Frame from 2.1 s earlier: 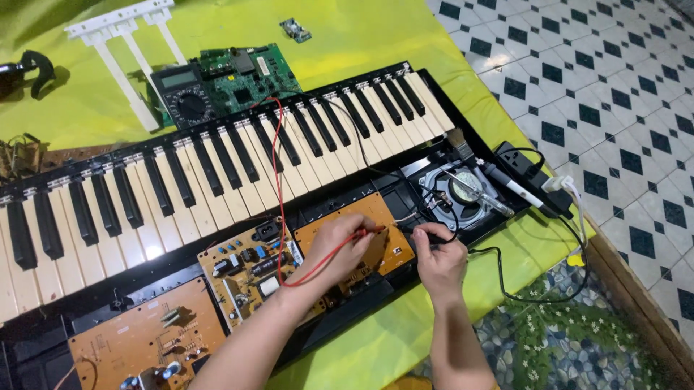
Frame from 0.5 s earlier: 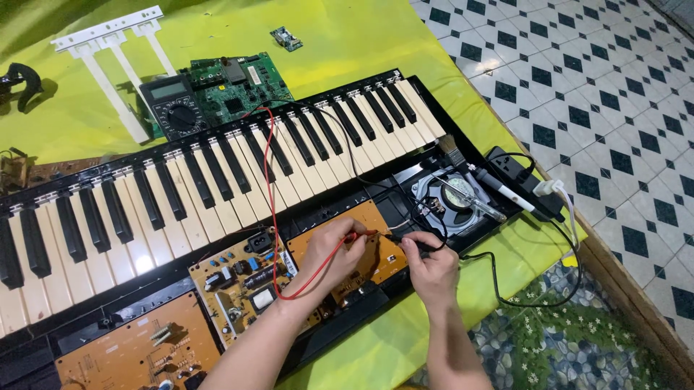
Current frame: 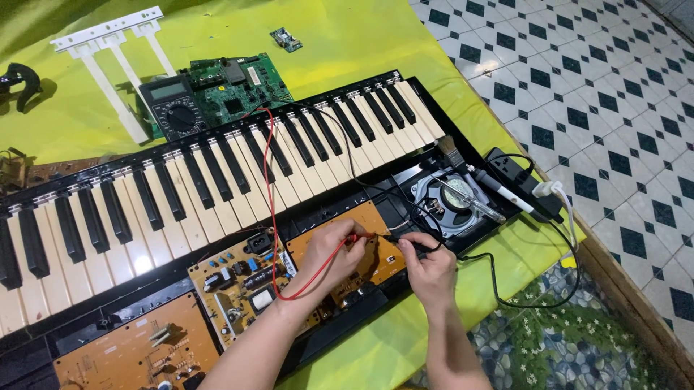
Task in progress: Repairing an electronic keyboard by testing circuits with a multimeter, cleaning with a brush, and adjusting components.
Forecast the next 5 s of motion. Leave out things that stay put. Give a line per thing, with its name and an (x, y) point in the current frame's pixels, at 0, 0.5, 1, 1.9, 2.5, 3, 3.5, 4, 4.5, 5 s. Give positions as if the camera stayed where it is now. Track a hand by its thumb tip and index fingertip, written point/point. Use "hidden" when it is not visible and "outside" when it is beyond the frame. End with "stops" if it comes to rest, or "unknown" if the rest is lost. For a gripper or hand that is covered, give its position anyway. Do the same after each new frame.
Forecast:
red multimeter probe: (356, 237) (351, 237) (350, 237) (352, 232) (349, 231) (349, 233) (344, 226) (346, 227) (339, 226) (325, 220)
black multimeter probe: (408, 243) (401, 245) (400, 244) (405, 240) (398, 243) (397, 243) (392, 236) (391, 239) (388, 238) (380, 240)
left hand: (362, 239)/(365, 237) (358, 240)/(360, 236) (357, 239)/(359, 236) (361, 235)/(362, 230) (355, 233)/(355, 229) (356, 234)/(357, 233) (351, 229)/(352, 225) (351, 231)/(354, 228) (348, 225)/(351, 222) (335, 222)/(334, 218)
right hand: (406, 242)/(401, 242) (400, 244)/(398, 246) (397, 244)/(397, 244) (402, 241)/(399, 240) (399, 244)/(397, 243) (396, 246)/(396, 243) (399, 249)/(394, 234) (396, 250)/(389, 235) (394, 249)/(387, 229) (383, 248)/(377, 233)

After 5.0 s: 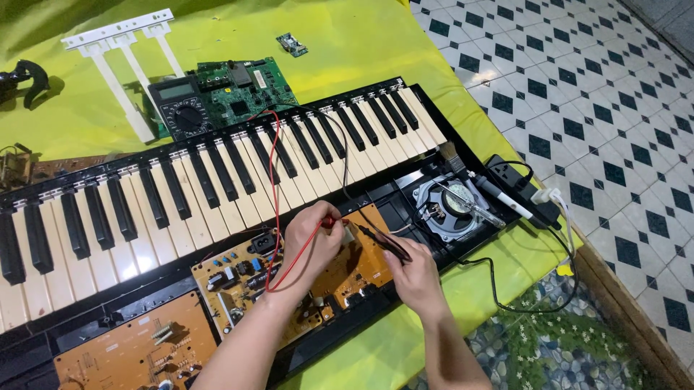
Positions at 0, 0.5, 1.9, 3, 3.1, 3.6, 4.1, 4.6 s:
black multimeter probe: (383, 243) (379, 245) (382, 242) (371, 264) (372, 257) (374, 248) stops
left hand: (339, 224)/(339, 220) (340, 226)/(339, 222) (335, 230)/(336, 225) (336, 235)/(338, 239) (333, 233)/(336, 238) (334, 233)/(336, 237) (339, 238)/(341, 233) (341, 237)/(344, 232)
right hand: (386, 251)/(380, 236) (381, 254)/(374, 236) (386, 250)/(380, 237) (371, 269)/(362, 255) (377, 264)/(370, 248) (382, 258)/(374, 244) (376, 256)/(367, 244) (386, 256)/(377, 247)

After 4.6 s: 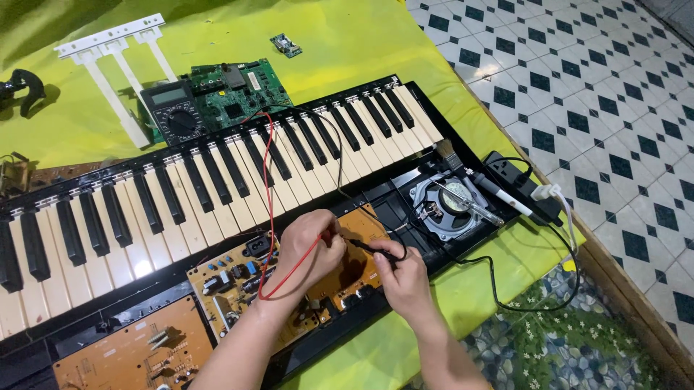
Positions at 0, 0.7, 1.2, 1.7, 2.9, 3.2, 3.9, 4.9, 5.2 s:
red multimeter probe: (324, 234) (337, 246) (346, 251) (349, 255) (398, 264) (402, 261) (455, 210) outside (457, 87)
black multimeter probe: (370, 249) (369, 249) (371, 256) (373, 264) (409, 257) (410, 255) (453, 223) (458, 13) (461, 70)
left hand: (336, 238)/(338, 233) (340, 243)/(343, 241) (339, 241)/(350, 238) (345, 245)/(353, 240) (405, 276)/(393, 229) (403, 279)/(399, 239) (403, 298)/(394, 297) (413, 314)/(404, 304) (416, 297)/(400, 293)
right hand: (381, 256)/(372, 247) (378, 256)/(371, 250) (370, 261)/(367, 250) (367, 267)/(366, 254) (390, 265)/(385, 263) (397, 266)/(397, 269) (461, 209)/(444, 214) (452, 6)/(446, 17) (457, 100)/(463, 113)

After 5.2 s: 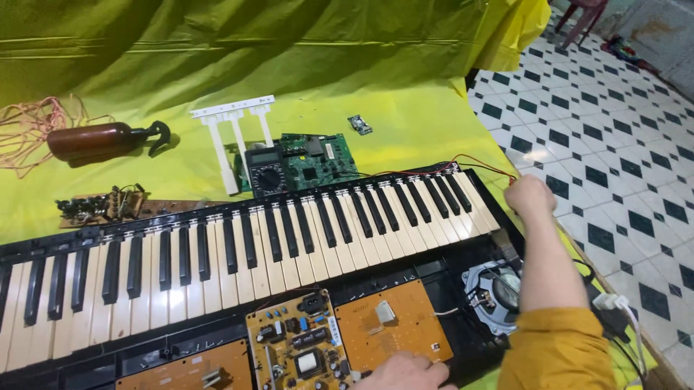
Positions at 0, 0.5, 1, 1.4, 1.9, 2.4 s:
red multimeter probe: (514, 181) (513, 238) (520, 254) stops
black multimeter probe: (520, 168) (519, 237) (527, 255) stops
clear-handled screwdriver: (529, 304) (529, 304) (537, 286) (548, 331) (558, 321) (571, 376)
left hand: outside/(441, 381) outside/(452, 388) outside/(444, 388) outside outside outside
right hand: (513, 192)/(518, 205) (518, 248)/(518, 235) (532, 297)/(534, 280) (554, 346)/(553, 330) (551, 319)/(550, 312) (555, 358)/(535, 359)

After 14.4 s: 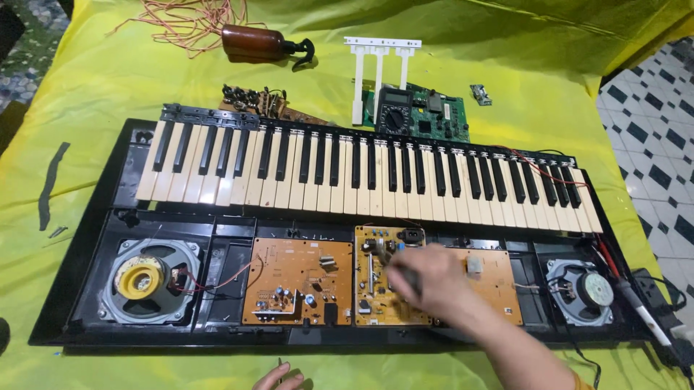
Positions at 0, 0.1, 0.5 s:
small dark-handled brush: (399, 269) (400, 302) (411, 319)
right hand: (388, 274)/(390, 272) (383, 296)/(393, 305) (390, 320)/(398, 329)

